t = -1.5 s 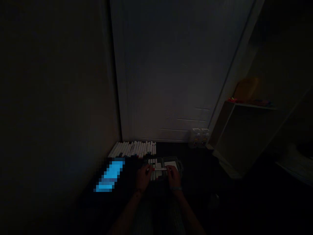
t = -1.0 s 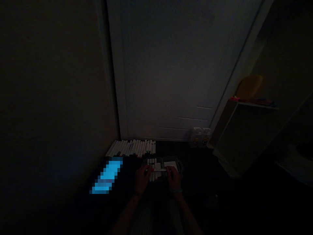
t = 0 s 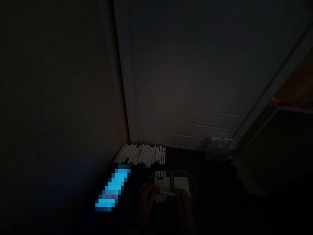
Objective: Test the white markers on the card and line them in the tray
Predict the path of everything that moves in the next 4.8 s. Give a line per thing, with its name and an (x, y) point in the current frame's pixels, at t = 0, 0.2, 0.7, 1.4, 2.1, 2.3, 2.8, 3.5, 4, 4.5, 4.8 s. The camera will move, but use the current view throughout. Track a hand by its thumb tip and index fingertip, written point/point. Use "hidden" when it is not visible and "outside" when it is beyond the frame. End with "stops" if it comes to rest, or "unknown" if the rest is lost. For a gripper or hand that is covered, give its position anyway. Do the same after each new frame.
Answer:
white marker with red band: (165, 193) (167, 193) (167, 189) (167, 189) (165, 189) (165, 194) hidden hidden (169, 190) (172, 189) (168, 182)
left hand: (156, 187)/(157, 187) (160, 189)/(160, 189) (160, 188)/(162, 187) (160, 189)/(161, 186) (157, 187)/(157, 184) (160, 189)/(161, 188) (174, 199)/(177, 193) (175, 203)/(179, 197) (168, 181)/(167, 172) (171, 177)/(171, 176) (171, 183)/(175, 181)
right hand: (179, 195)/(175, 191) (179, 195)/(175, 190) (181, 193)/(176, 188) (181, 193)/(177, 188) (177, 195)/(174, 189) (170, 201)/(167, 195) (171, 199)/(171, 193) (172, 198)/(172, 196) (171, 199)/(171, 192) (173, 195)/(170, 189) (168, 184)/(167, 180)

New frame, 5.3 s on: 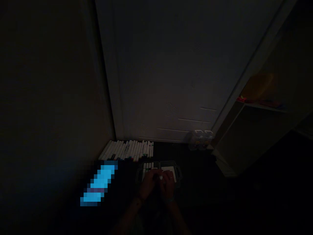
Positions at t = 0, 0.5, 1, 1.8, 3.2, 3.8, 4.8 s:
white marker with red band: (160, 177) (160, 177) (162, 176) (161, 170) (155, 174) stops
left hand: (157, 178)/(162, 172) (155, 177)/(162, 172) (158, 176)/(162, 172) (154, 168)/(156, 169) (146, 173)/(147, 170) stops
right hand: (161, 178)/(158, 173) (160, 178)/(158, 173) (161, 177)/(160, 172) (173, 172)/(171, 169) (168, 175)/(164, 173) stops

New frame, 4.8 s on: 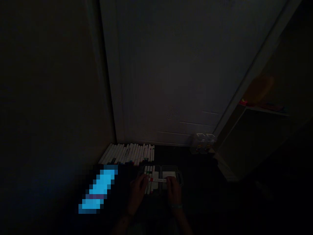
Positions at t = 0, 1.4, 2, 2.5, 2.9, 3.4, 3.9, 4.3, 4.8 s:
left hand: (148, 178)/(149, 176) (146, 177)/(148, 174) (154, 185)/(157, 175) (152, 185)/(156, 177) (152, 185)/(155, 180) (151, 186)/(156, 176) stops
right hand: (169, 181)/(166, 179) (170, 183)/(167, 179) (165, 185)/(163, 179) (156, 193)/(155, 185) (155, 195)/(154, 187) (155, 195)/(154, 187) (154, 197)/(154, 189) (155, 196)/(155, 189) (156, 192)/(156, 186)

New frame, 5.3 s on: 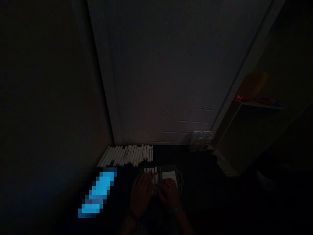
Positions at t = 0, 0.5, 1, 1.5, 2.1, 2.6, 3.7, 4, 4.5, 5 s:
left hand: (151, 185)/(156, 175) (154, 185)/(158, 175) (155, 187)/(158, 176) (155, 180)/(159, 169) (156, 181)/(159, 170) (151, 189)/(154, 177) (152, 200)/(154, 185) (153, 200)/(156, 184) (153, 200)/(158, 187) (151, 201)/(156, 188)
right hand: (159, 191)/(157, 187) (161, 199)/(156, 190) (161, 198)/(157, 190) (161, 198)/(156, 191) (161, 198)/(156, 191) (161, 197)/(156, 190) (162, 198)/(158, 195) (166, 192)/(163, 187) (165, 193)/(161, 185) (158, 164)/(157, 159)

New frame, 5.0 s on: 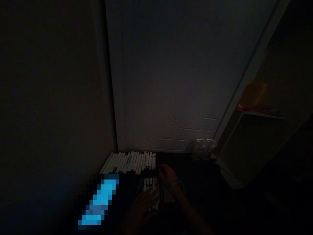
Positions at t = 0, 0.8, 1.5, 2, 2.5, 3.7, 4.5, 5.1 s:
white marker with green band: (155, 161) (154, 161) (166, 162) (166, 192) (159, 197) (155, 192) (154, 195) (156, 192)
left hand: (154, 213)/(159, 198) (153, 213)/(158, 199) (154, 212)/(159, 198) (150, 203)/(150, 193) (146, 196)/(149, 191) (142, 191)/(142, 187) (143, 192)/(144, 189) (144, 192)/(144, 189)
right hand: (162, 172)/(160, 167) (156, 164)/(158, 160) (167, 168)/(163, 171) (166, 194)/(164, 189) (162, 200)/(160, 195) (166, 195)/(165, 192) stops

